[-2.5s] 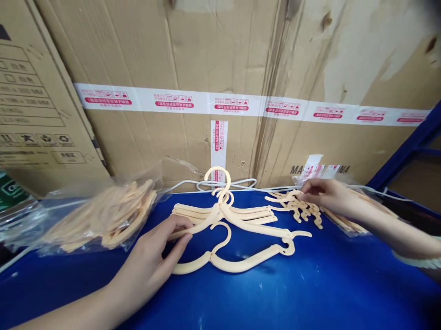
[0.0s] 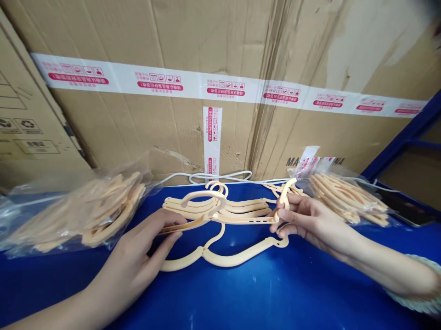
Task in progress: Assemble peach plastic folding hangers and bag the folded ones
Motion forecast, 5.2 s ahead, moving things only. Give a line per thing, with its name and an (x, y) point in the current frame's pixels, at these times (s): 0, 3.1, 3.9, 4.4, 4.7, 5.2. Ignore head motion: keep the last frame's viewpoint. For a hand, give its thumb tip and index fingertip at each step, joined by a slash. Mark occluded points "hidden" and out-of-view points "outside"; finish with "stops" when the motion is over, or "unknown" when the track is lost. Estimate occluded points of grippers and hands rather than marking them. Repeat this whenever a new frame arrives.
peach folding hanger: (210, 215) (208, 262) (214, 262) stops
small peach hanger end hook: (284, 196) (296, 240) (293, 233) (293, 238) (293, 231) (293, 231)
left hand: (177, 231)/(185, 223) (158, 268)/(154, 279) unknown
right hand: (276, 212)/(281, 214) (291, 249)/(294, 256) (292, 240)/(295, 247) (285, 226)/(282, 225) (289, 202)/(283, 206) (297, 187)/(292, 190)

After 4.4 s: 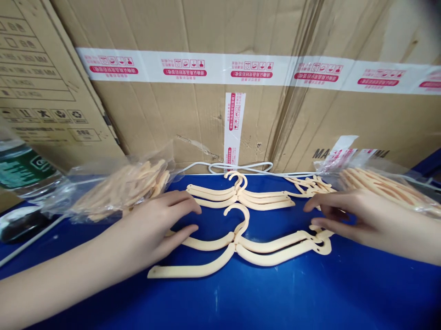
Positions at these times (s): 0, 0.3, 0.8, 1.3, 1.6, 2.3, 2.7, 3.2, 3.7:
peach folding hanger: (238, 198) (238, 198) (238, 198) (238, 198) (237, 197) (238, 182) (240, 187) (238, 193) (241, 198)
small peach hanger end hook: hidden hidden hidden (318, 193) (318, 193) (328, 175) (329, 176) (320, 182) (317, 186)
left hand: (197, 221)/(201, 217) (194, 210)/(203, 203) (194, 205)/(205, 201) (195, 206)/(204, 204) (195, 205)/(202, 209) (196, 206)/(202, 203) (196, 207)/(204, 203) (195, 208)/(205, 203) (195, 212)/(205, 206)
right hand: (313, 219)/(308, 219) (319, 195)/(310, 200) (327, 181)/(319, 184) (315, 191)/(316, 197) (315, 191)/(316, 197) (318, 194)/(312, 190) (317, 192)/(317, 191) (315, 196)/(311, 199) (311, 201)/(316, 204)

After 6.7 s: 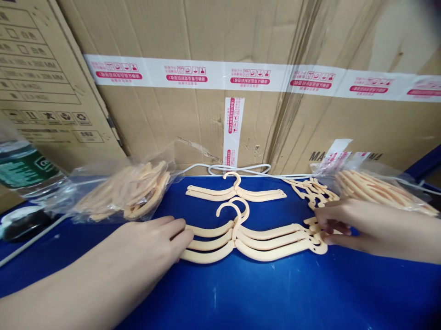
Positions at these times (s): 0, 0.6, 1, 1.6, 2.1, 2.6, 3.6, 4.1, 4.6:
peach folding hanger: (235, 192) (235, 192) (235, 192) (235, 192) (235, 192) (236, 192) (237, 184) (234, 176) (234, 178)
small peach hanger end hook: hidden hidden hidden hidden hidden (312, 196) (340, 183) hidden hidden

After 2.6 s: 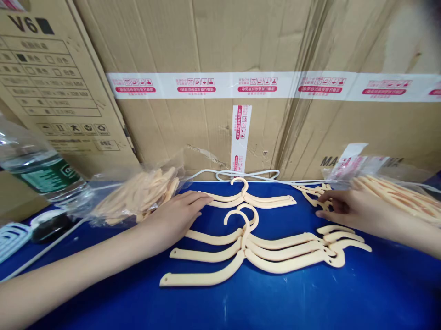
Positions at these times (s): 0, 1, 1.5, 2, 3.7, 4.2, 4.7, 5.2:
peach folding hanger: (244, 198) (245, 190) (242, 181) (242, 184) (242, 209) (247, 190) (244, 245) (244, 275)
small peach hanger end hook: (325, 204) (356, 190) hidden hidden (330, 195) (353, 192) (349, 215) (356, 272)
left hand: (199, 209)/(213, 201) (201, 203)/(208, 200) (204, 206)/(210, 205) (203, 207)/(209, 205) (204, 211)/(213, 210) (205, 221)/(220, 217) unknown
right hand: (317, 208)/(322, 208) (341, 185)/(369, 200) unknown

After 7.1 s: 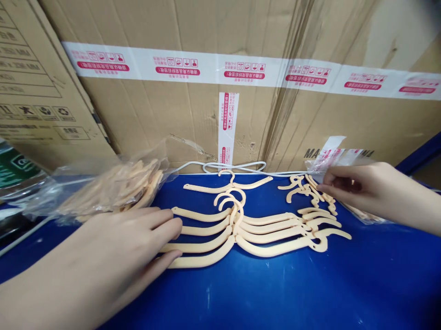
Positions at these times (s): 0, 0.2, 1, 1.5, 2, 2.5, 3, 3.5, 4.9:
peach folding hanger: (231, 185) (231, 185) (231, 185) (231, 185) (233, 185) (235, 171) (232, 208) (227, 213) (233, 222)
small peach hanger end hook: hidden hidden hidden (304, 184) (318, 174) (339, 157) (332, 197) (324, 206) (322, 214)
right hand: (319, 188)/(334, 194) (321, 185)/(334, 191) (317, 184)/(314, 185) (305, 187)/(302, 190) unknown

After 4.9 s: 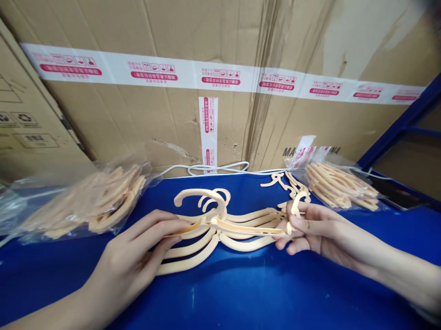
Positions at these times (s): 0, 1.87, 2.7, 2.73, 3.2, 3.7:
peach folding hanger: (214, 222) (215, 242) (217, 227) stops
small peach hanger end hook: (296, 206) (301, 235) (306, 231) stops
right hand: (287, 220)/(294, 224) (303, 226)/(309, 227) (314, 185)/(281, 178) (315, 186)/(280, 179) (300, 191)/(265, 182) (281, 188)/(265, 182)

